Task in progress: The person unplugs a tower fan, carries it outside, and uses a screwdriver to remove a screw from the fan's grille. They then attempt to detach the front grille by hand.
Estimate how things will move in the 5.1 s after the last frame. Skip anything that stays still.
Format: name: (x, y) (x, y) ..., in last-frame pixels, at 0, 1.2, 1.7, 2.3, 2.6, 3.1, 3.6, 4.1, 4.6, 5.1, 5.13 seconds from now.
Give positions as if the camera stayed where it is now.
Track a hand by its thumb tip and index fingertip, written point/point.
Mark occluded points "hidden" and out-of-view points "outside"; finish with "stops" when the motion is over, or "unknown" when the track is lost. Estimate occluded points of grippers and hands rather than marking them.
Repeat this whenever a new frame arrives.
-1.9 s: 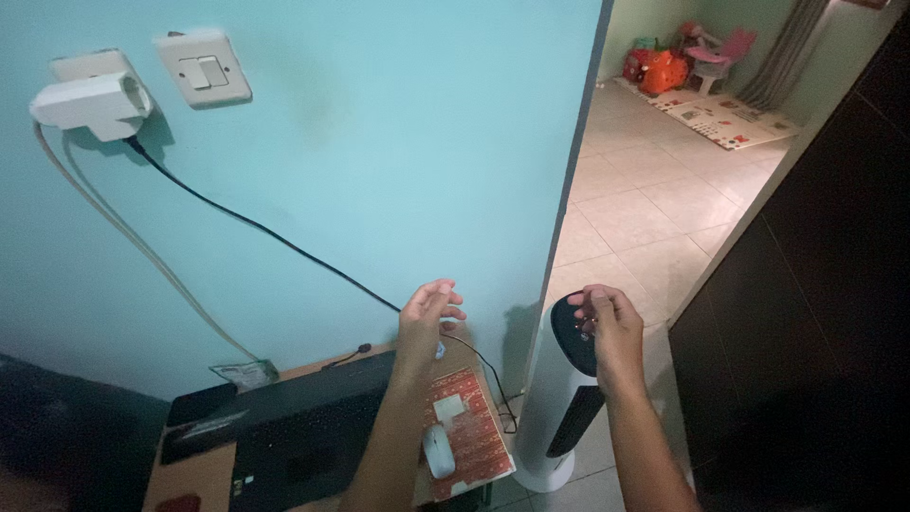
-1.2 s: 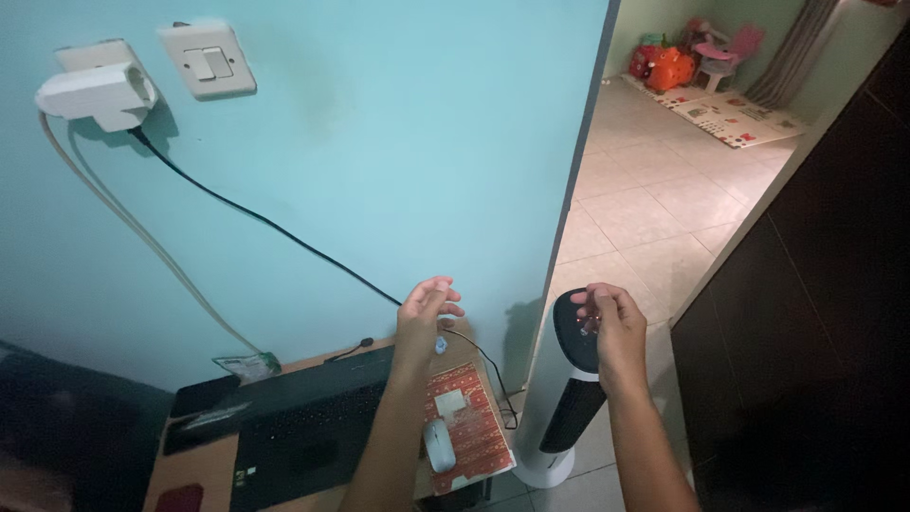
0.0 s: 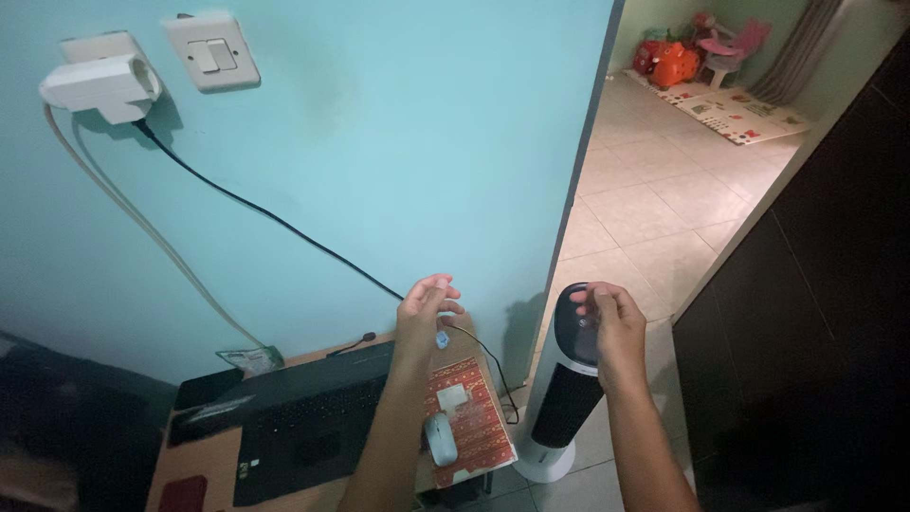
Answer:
left hand: (443, 282)/(451, 277) (479, 286)/(485, 284) (514, 289)/(520, 288) (559, 311)/(563, 308) (574, 318)/(576, 317) (582, 321)/(582, 317) (572, 306)/(574, 308) (567, 287)/(570, 290) stops
right hand: (600, 289)/(585, 289) (634, 299)/(619, 297) (669, 306)/(653, 305) (698, 323)/(685, 324) (707, 329)/(692, 330) (698, 335)/(685, 335) (657, 330)/(647, 330) (631, 316)/(624, 318) (571, 344)/(592, 324) (561, 355)/(589, 327) (561, 355)/(590, 329)

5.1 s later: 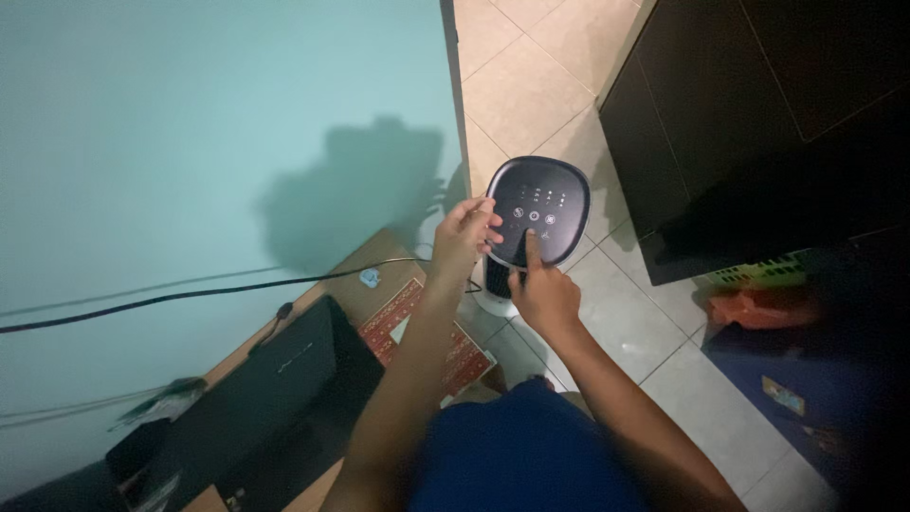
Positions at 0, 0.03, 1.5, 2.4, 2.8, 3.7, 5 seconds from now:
black power cord with plug: (227, 290) (227, 290) (227, 290) (227, 290) (227, 290) (227, 290) outside
left hand: (487, 203)/(493, 202) (487, 203)/(492, 201) (455, 222)/(461, 212) (366, 386)/(367, 350) (290, 477)/(295, 432) outside/(3, 487) outside
right hand: (512, 276)/(534, 227) (512, 276)/(535, 229) (589, 207)/(581, 212) (569, 244)/(548, 248) (484, 290)/(464, 294) (128, 326)/(131, 329) outside

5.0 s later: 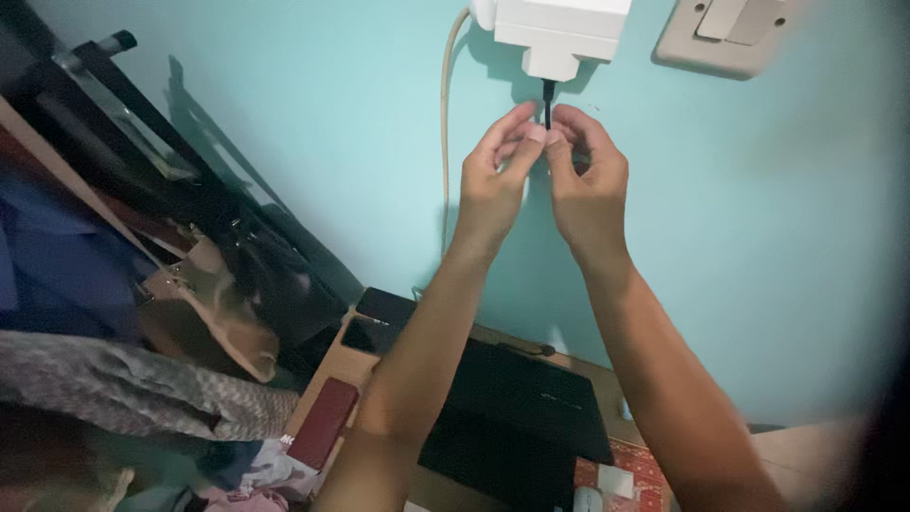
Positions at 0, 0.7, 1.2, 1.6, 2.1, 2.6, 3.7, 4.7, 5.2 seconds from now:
black power cord with plug: (549, 92) (546, 90) (541, 93) (533, 97) (582, 135) (665, 135) (770, 332) (861, 418) outside
left hand: (537, 134)/(530, 107) (540, 105)/(553, 91) (541, 105)/(555, 94) (528, 126)/(550, 122) (596, 183)/(606, 175) (726, 223)/(754, 217) outside outside outside
right hand: (553, 133)/(555, 112) (537, 133)/(526, 126) (539, 138)/(528, 124) (530, 161)/(521, 152) (580, 219)/(584, 202) (693, 326)/(696, 327) outside outside outside

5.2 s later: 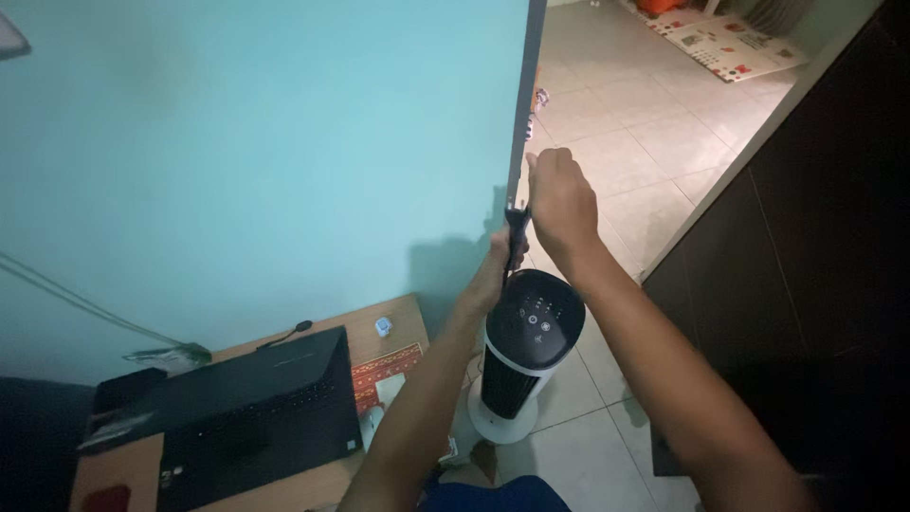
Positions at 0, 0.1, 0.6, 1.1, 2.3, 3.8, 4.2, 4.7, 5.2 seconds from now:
black and white tower fan: (523, 353) (523, 353) (523, 353) (525, 331) (528, 336) (611, 302) (640, 272) (646, 224) (647, 171)
black power cord with plug: (516, 220) (520, 221) (491, 217) (521, 234) (526, 263) (604, 218) (638, 185) (648, 140) (649, 91)
left hand: (491, 235)/(524, 245) (500, 228)/(528, 238) (503, 225)/(490, 248) (527, 241)/(519, 258) (522, 267)/(523, 283) (622, 234)/(611, 237) (655, 202)/(643, 206) (662, 154)/(652, 160) (665, 100)/(655, 110)
right hand: (525, 162)/(540, 169) (524, 163)/(538, 172) (533, 199)/(559, 165) (555, 291)/(586, 287) (561, 290)/(570, 296) (647, 241)/(642, 255) (683, 209)/(672, 220) (684, 169)/(682, 183) (685, 113)/(676, 127)

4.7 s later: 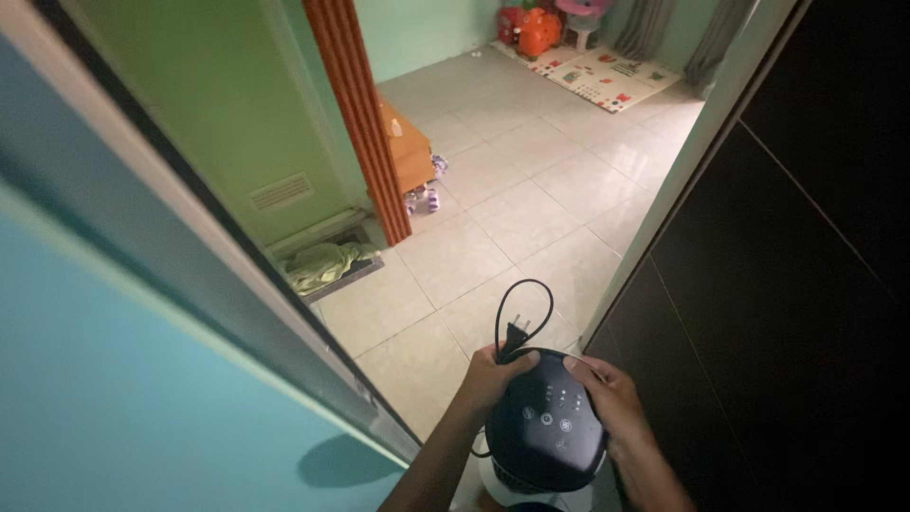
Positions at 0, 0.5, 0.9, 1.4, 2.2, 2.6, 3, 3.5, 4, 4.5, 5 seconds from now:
black and white tower fan: (545, 428) (530, 337) (540, 266) (546, 204) (537, 122) (553, 85) (566, 65) (581, 44) (598, 23) outside outside
black power cord with plug: (516, 336) (506, 256) (511, 193) (517, 142) (526, 69) (538, 41) (555, 22) (575, 3) outside outside outside
left hand: (535, 360)/(527, 360) (527, 271)/(520, 277) (531, 204)/(526, 212) (536, 149)/(531, 157) (538, 75)/(536, 83) (551, 45)/(548, 55) (565, 27)/(564, 35) (584, 7)/(581, 15) outside outside outside
right hand: (569, 365)/(574, 370) (556, 278)/(552, 286) (556, 209)/(553, 221) (558, 153)/(554, 166) (558, 86)/(554, 100) (568, 51)/(563, 63) (582, 29)/(577, 42) (599, 16)/(595, 31) outside/(617, 13) outside outside

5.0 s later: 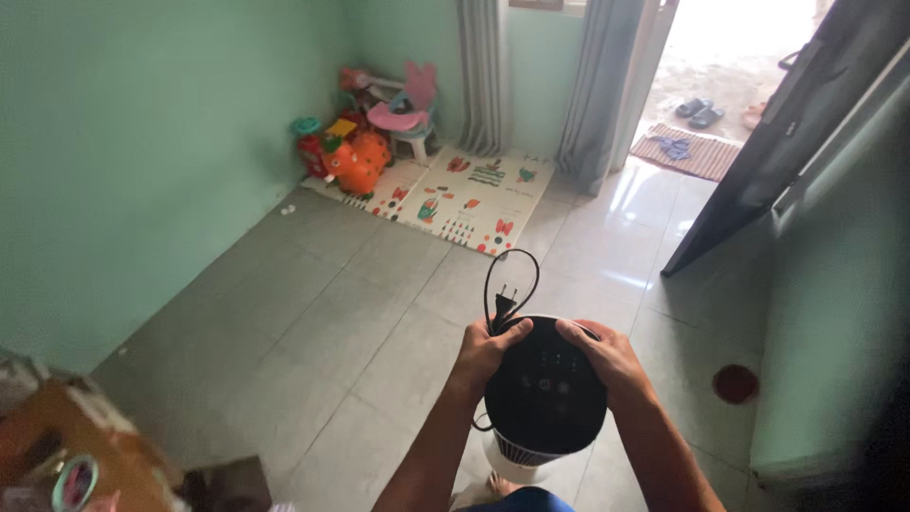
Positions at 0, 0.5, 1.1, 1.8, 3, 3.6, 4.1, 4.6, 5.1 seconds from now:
black and white tower fan: (542, 398) (540, 290) (576, 190) (595, 116) (645, 41) (677, 14) outside outside outside
black power cord with plug: (503, 304) (515, 212) (552, 128) (587, 66) (647, 6) outside outside outside outside
left hand: (528, 322)/(529, 325) (534, 226)/(535, 233) (570, 137)/(569, 147) (598, 75)/(594, 82) (654, 12)/(650, 20) outside outside outside outside
right hand: (564, 324)/(556, 331) (565, 234)/(561, 244) (595, 143)/(588, 160) (621, 80)/(617, 96) (673, 8)/(669, 22) outside/(704, 3) outside outside outside

